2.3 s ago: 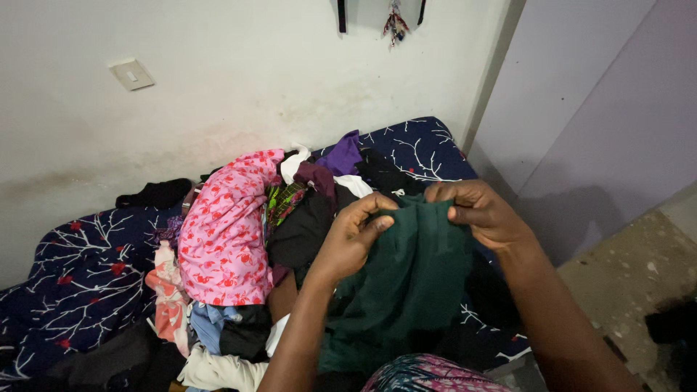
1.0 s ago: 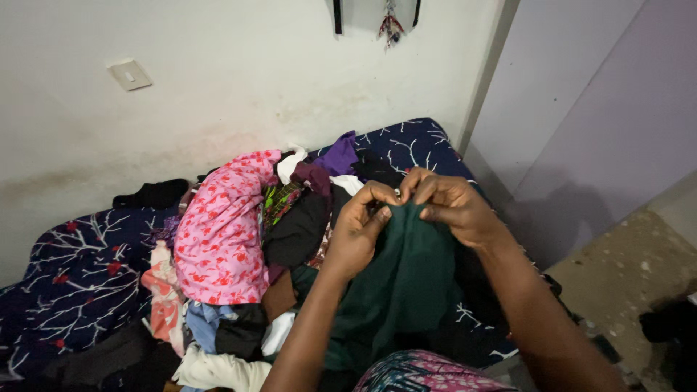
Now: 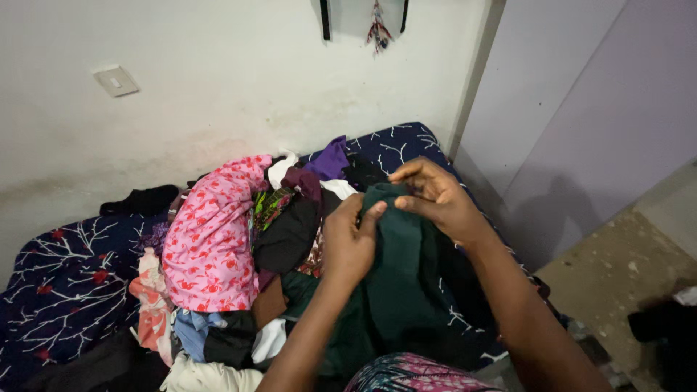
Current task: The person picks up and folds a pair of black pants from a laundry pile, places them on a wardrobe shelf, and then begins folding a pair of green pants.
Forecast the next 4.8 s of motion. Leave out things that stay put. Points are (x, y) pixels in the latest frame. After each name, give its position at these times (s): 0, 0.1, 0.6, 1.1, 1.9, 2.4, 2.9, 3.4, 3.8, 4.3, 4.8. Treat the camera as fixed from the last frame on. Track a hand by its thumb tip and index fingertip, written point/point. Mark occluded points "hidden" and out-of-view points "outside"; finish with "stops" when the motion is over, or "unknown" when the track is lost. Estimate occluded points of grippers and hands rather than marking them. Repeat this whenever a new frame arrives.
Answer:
dark green pants: (394, 281) (389, 273) (350, 205) (386, 53) outside outside outside outside (488, 15) (613, 35) (460, 170)
left hand: (383, 204)/(375, 205) (372, 194)/(366, 198) (315, 65)/(303, 70) outside outside outside outside outside outside outside (366, 51)/(374, 38)
right hand: (400, 204)/(394, 186) (406, 205)/(399, 183) (432, 191)/(445, 180) outside outside outside outside outside outside outside (514, 108)/(511, 125)

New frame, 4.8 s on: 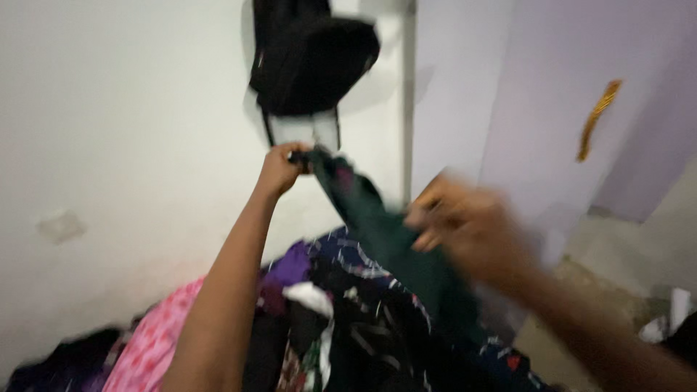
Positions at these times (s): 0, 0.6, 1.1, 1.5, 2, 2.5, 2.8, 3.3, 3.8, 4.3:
dark green pants: (405, 250) (297, 370) (282, 379) (281, 373) (289, 364) (303, 378) (291, 376) (262, 379) outside outside
left hand: (307, 164)/(311, 155) (173, 370)/(182, 354) outside outside outside outside outside (325, 389)/(325, 384) outside outside
right hand: (414, 210)/(417, 221) outside outside outside (390, 370)/(388, 371) (379, 336)/(378, 337) (367, 352)/(373, 349) outside (355, 381)/outside (364, 356)/(362, 350)

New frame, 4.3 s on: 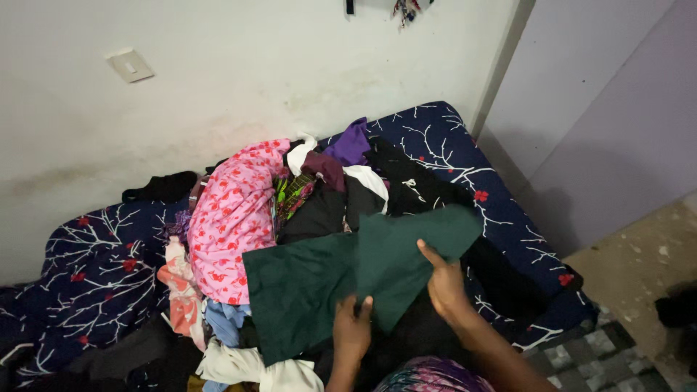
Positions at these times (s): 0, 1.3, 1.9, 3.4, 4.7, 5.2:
dark green pants: (354, 278) (322, 306) (326, 305) (333, 306) (316, 310) (321, 309)
left hand: (370, 296)/(363, 296) (403, 296)/(400, 268) (395, 271)/(406, 260) (366, 262)/(383, 270) (369, 264)/(381, 277) (354, 267)/(363, 267)
right hand: (422, 246)/(418, 240) (388, 277)/(392, 254) (404, 254)/(408, 258) (412, 261)/(419, 277) (379, 311)/(382, 285) (385, 356)/(367, 273)

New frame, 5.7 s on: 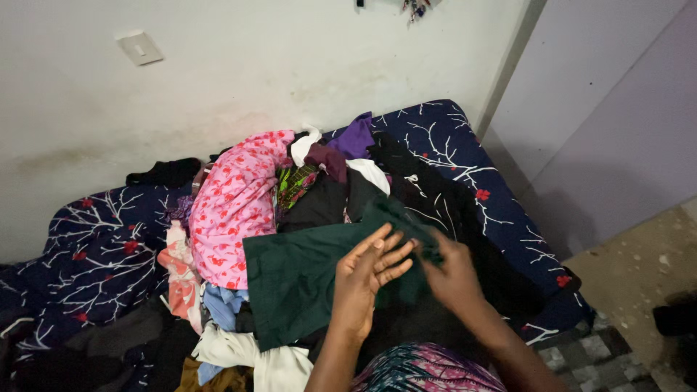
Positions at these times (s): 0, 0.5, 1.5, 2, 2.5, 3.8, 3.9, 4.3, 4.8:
dark green pants: (327, 278) (392, 243) (399, 253) (408, 257) (406, 264) (389, 260) (380, 261) (347, 265) (347, 269)
left hand: (377, 242)/(387, 229) (374, 246)/(386, 240) (380, 246)/(373, 230) (357, 238)/(359, 236) (375, 225)/(377, 221) (294, 311)/(276, 308) (291, 313)/(279, 305) (280, 299)/(254, 289) (285, 289)/(280, 294)
right hand: (414, 248)/(413, 231) (494, 201)/(489, 207) (525, 202)/(516, 202) (558, 231)/(543, 245) (553, 252)/(551, 273) (499, 212)/(495, 210) (478, 246)/(480, 211) (420, 248)/(411, 245) (417, 267)/(411, 252)

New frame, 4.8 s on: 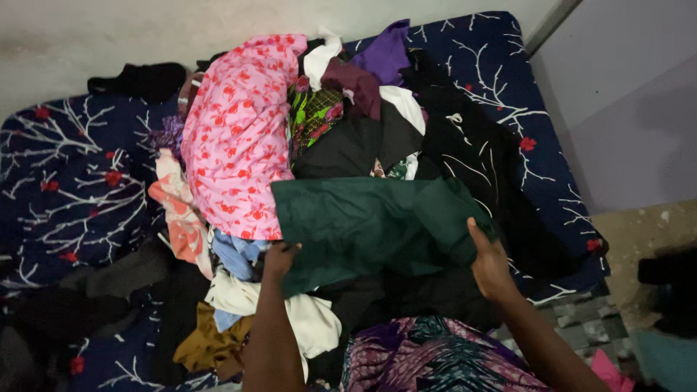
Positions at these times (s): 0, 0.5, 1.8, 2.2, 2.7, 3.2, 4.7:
dark green pants: (379, 229) (380, 224) (423, 229) (435, 242) (434, 243) (444, 241) (456, 223)
left hand: (304, 242)/(296, 246) (292, 238)/(293, 243) (405, 238)/(405, 237) (410, 242)/(405, 231) (386, 241)/(387, 235) (455, 222)/(459, 217) (484, 231)/(490, 217)
right hand: (468, 237)/(462, 221) (477, 249)/(470, 223) (420, 257)/(417, 223) (423, 269)/(421, 232) (408, 307)/(396, 259) (479, 244)/(452, 232) (509, 229)/(489, 222)

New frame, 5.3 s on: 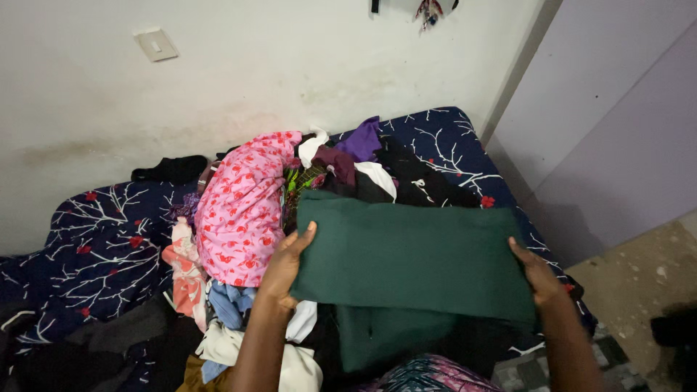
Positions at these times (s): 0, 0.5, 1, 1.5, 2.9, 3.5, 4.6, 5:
dark green pants: (408, 264) (419, 284) (405, 282) (407, 278) (411, 284) (415, 289) (408, 284) (410, 281)
left hand: (311, 227)/(327, 228) (336, 241)/(348, 244) (402, 246)/(390, 259) (401, 234)/(392, 259) (404, 242)/(403, 259) (424, 263)/(421, 270) (406, 256)/(411, 249) (409, 251)/(415, 245)
right hand: (511, 238)/(505, 254) (502, 235)/(502, 236) (430, 233)/(427, 227) (418, 238)/(420, 216) (398, 284)/(396, 216) (413, 278)/(410, 213) (440, 262)/(443, 227) (450, 260)/(451, 229)

